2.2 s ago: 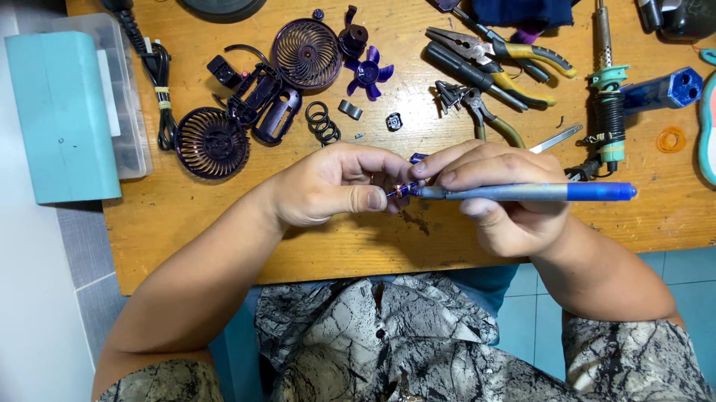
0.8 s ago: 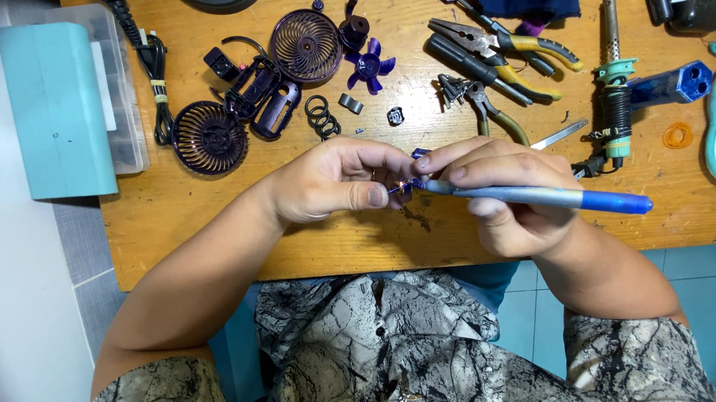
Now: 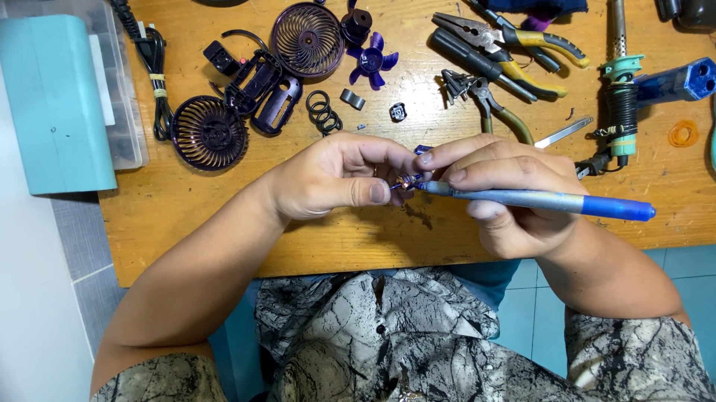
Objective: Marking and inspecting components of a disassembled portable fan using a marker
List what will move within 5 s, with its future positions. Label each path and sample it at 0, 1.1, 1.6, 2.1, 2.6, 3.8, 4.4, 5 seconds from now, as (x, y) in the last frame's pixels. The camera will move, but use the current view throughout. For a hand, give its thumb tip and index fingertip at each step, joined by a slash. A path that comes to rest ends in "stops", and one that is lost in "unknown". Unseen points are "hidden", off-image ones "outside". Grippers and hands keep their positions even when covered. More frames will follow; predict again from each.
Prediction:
blue and silver marker: (535, 199) (531, 204) (531, 204) (527, 214) (526, 213) (534, 197) (533, 199) (528, 201)

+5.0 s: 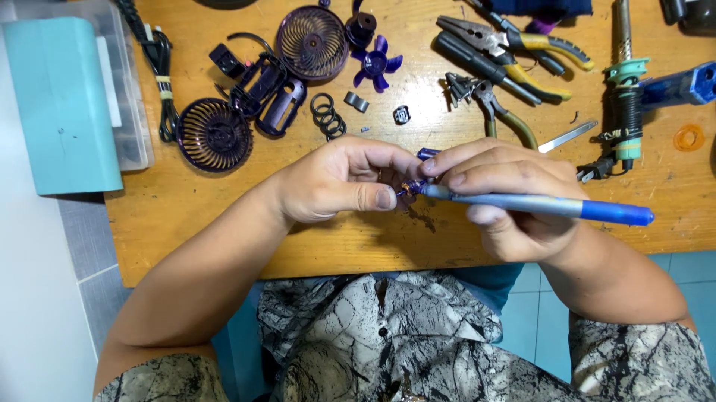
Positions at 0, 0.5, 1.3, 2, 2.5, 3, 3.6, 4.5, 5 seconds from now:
right hand: (474, 211)/(454, 187) (472, 211)/(452, 186) (478, 207)/(458, 184) (477, 211)/(457, 185) (473, 212)/(456, 187) (477, 205)/(456, 182) (468, 208)/(451, 182) (480, 206)/(461, 183) (487, 205)/(464, 182)

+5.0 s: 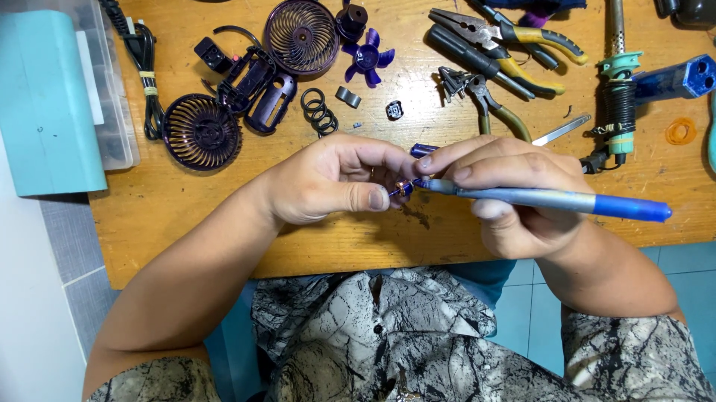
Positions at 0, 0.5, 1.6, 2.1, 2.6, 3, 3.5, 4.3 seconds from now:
blue and silver marker: (541, 198) (537, 202) (535, 203) (532, 209) (532, 210) (537, 202) (534, 206) (531, 211)
right hand: (482, 203)/(459, 180) (473, 210)/(454, 190) (472, 209)/(454, 185) (466, 215)/(449, 188) (466, 215)/(449, 186) (474, 207)/(454, 184) (468, 214)/(452, 187) (463, 216)/(448, 194)

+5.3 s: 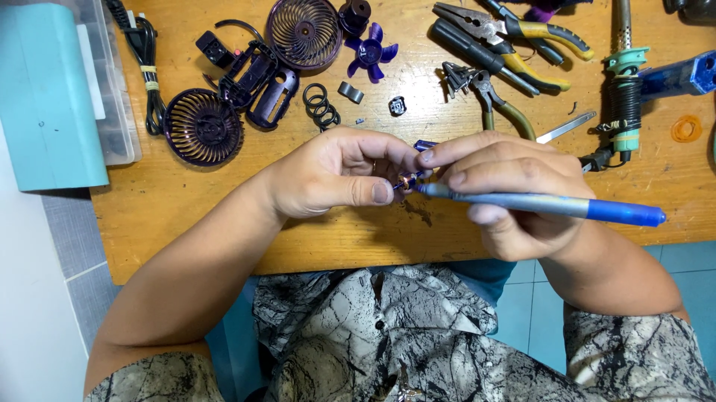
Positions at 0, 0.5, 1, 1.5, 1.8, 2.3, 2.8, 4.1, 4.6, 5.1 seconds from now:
blue and silver marker: (539, 203) (536, 201) (541, 194) (537, 196) (543, 189) (543, 191) (542, 192) (562, 189) (527, 146) (517, 136)
small motor rotor with copper windings: (407, 181) (408, 179) (409, 179) (408, 180) (409, 179) (407, 180) (407, 179) (399, 156) (403, 148) (418, 159)
left hand: (393, 196)/(422, 167) (391, 193)/(420, 164) (393, 193)/(422, 165) (393, 192)/(423, 163) (392, 192)/(420, 165) (392, 192)/(422, 166) (392, 191)/(419, 166) (382, 170)/(418, 142) (402, 173)/(396, 119) (413, 185)/(418, 131)
right hand: (472, 211)/(455, 186) (471, 209)/(453, 186) (477, 199)/(457, 174) (474, 199)/(456, 171) (481, 199)/(458, 178) (481, 201)/(457, 180) (477, 204)/(454, 182) (510, 191)/(493, 158) (482, 165)/(504, 125) (469, 157)/(491, 107)

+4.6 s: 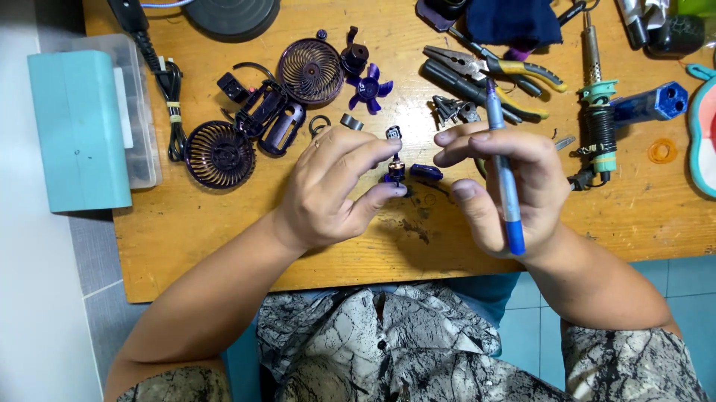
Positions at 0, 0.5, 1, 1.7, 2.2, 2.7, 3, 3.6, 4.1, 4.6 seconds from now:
blue and silver marker: (502, 165) (494, 157) (491, 157) (482, 162) (483, 163) (482, 157) (480, 154) (492, 157) stops
small motor rotor with copper windings: (396, 169) (410, 178) (414, 186) (418, 195) (419, 195) (420, 191) (420, 192) (425, 180) (420, 179) (419, 175)
left hand: (396, 190)/(390, 143) (406, 201)/(409, 153) (407, 208)/(417, 162) (416, 214)/(419, 161) (415, 212)/(420, 174) (417, 210)/(426, 170) (418, 210)/(428, 169) (412, 194)/(409, 179) (408, 188)/(410, 183) (405, 187)/(411, 178)
right hand: (466, 182)/(482, 148) (455, 176)/(470, 133) (446, 177)/(464, 134) (436, 188)/(447, 149) (435, 188)/(448, 149) (436, 183)/(447, 144) (435, 180)/(440, 142) (443, 178)/(460, 151) (438, 181)/(452, 157) (436, 176)/(455, 153)

